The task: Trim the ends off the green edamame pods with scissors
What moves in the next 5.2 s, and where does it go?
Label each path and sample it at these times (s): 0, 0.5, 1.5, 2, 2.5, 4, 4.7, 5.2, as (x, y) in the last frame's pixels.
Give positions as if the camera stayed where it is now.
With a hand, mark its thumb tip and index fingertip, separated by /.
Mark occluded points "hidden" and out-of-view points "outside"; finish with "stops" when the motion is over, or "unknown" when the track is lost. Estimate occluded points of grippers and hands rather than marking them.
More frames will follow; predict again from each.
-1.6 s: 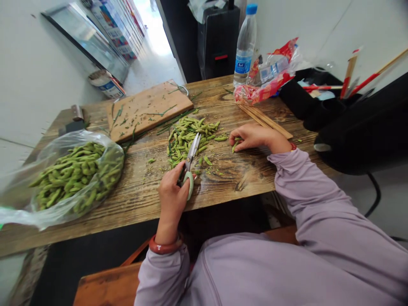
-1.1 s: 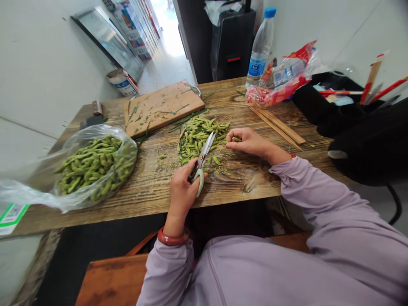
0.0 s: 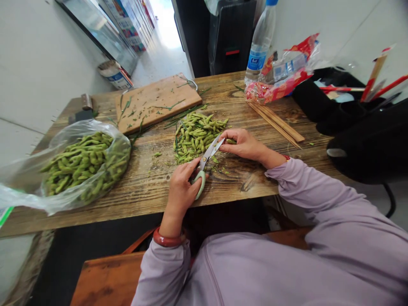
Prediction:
right hand: (217, 149)/(218, 147) (217, 150)/(218, 148) (215, 151)/(216, 148) (214, 152)/(215, 151) (216, 139)/(221, 141) (217, 141)/(216, 141) (216, 142)/(215, 144) (214, 145)/(213, 147)

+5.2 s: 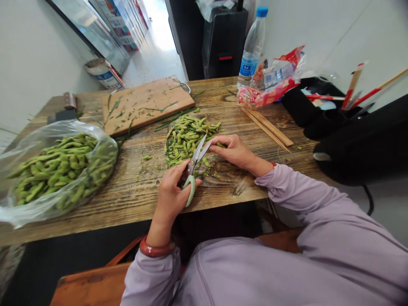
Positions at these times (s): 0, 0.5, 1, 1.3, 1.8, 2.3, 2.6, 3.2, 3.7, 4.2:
scissors with pale green handles: (193, 164) (193, 163) (188, 163) (190, 164) (190, 164) (189, 166) (163, 168) (131, 179) (142, 174) (141, 172)
green edamame pod: (219, 144) (216, 147) (240, 133) (227, 139) (231, 135) (230, 134) (230, 134) hidden hidden hidden
left hand: (198, 178)/(191, 162) (194, 177)/(190, 165) (192, 176)/(186, 163) (193, 177)/(188, 163) (193, 177)/(187, 163) (194, 178)/(188, 164) (174, 175)/(168, 164) (139, 181)/(148, 172) (151, 177)/(158, 168) (153, 176)/(160, 167)
right hand: (206, 149)/(205, 151) (204, 152)/(204, 153) (229, 118)/(230, 123) (221, 142)/(219, 141) (222, 136)/(221, 140) (220, 144)/(223, 147) (220, 120)/(227, 127) outside/(23, 108) (198, 99)/(200, 100) (178, 131)/(175, 127)

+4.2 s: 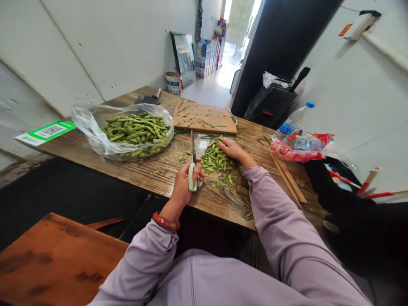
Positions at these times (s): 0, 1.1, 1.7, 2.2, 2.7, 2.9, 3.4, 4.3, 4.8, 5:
scissors with pale green handles: (194, 158) (196, 160) (205, 161) (216, 161) (223, 169) (225, 169) (226, 171) (225, 172) (222, 169) (221, 168)
small handful of green edamame pods: hidden (233, 138) (250, 158) (250, 160) stops
left hand: (203, 164)/(203, 162) (206, 166)/(206, 164) (211, 170)/(212, 166) (221, 174)/(217, 162) (223, 179)/(223, 167) (224, 181)/(224, 166) (225, 182)/(226, 167) (225, 181)/(226, 169) (222, 178)/(223, 168) (221, 179)/(221, 165)
right hand: (220, 144)/(218, 140) (227, 135)/(227, 136) (241, 162)/(241, 155) (242, 160)/(239, 156) (243, 161)/(238, 162) (244, 161)/(238, 161) (242, 163)/(237, 166) (242, 162)/(240, 166) (241, 162)/(238, 164) (244, 160)/(241, 161)

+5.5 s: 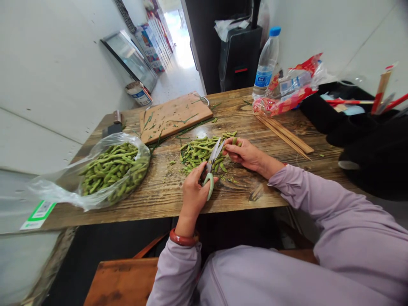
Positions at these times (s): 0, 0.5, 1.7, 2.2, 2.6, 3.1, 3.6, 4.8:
small handful of green edamame pods: (233, 144) (234, 145) (232, 151) (231, 147) (229, 147) (228, 150) (229, 146) (230, 146)

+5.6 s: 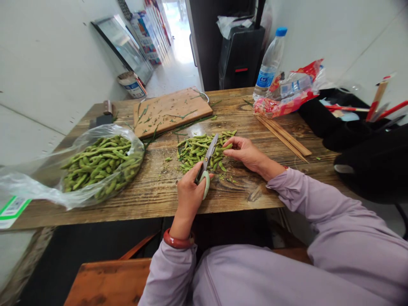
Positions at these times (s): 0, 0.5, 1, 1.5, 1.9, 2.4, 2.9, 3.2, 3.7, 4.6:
small handful of green edamame pods: (232, 146) (238, 148) (254, 136) hidden hidden hidden hidden hidden hidden hidden
green edamame pod: hidden hidden hidden (233, 133) (231, 134) (234, 134) (233, 138) (228, 137) (228, 140) (230, 144)
right hand: (221, 152)/(224, 148) (228, 138)/(230, 144) (254, 113)/(251, 126) (238, 125)/(235, 129) (235, 134)/(234, 133) (237, 133)/(234, 133) (230, 142)/(230, 141) (224, 142)/(227, 141) (221, 146)/(223, 145) (219, 148)/(222, 147)

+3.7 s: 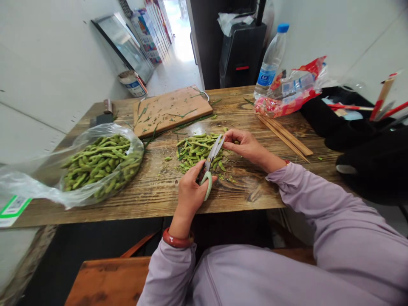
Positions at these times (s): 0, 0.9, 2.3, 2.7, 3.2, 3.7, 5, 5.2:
scissors with pale green handles: (208, 164) (209, 165) (208, 164) (208, 164) (207, 165) (208, 164) (188, 161) (188, 161)
small handful of green edamame pods: hidden hidden hidden hidden hidden hidden (254, 129) (263, 119)
green edamame pod: (228, 139) (230, 143) (228, 134) (227, 140) (227, 143) (228, 143) (254, 129) (260, 125)
left hand: (213, 176)/(206, 160) (211, 176)/(209, 165) (214, 176)/(207, 159) (215, 177)/(207, 160) (211, 175)/(207, 163) (211, 175)/(207, 163) (195, 170)/(187, 160) unknown
right hand: (220, 146)/(223, 145) (219, 148)/(221, 147) (226, 137)/(228, 138) (221, 145)/(220, 145) (218, 149)/(220, 151) (218, 147)/(220, 149) (252, 104)/(253, 118) (255, 101)/(257, 112)

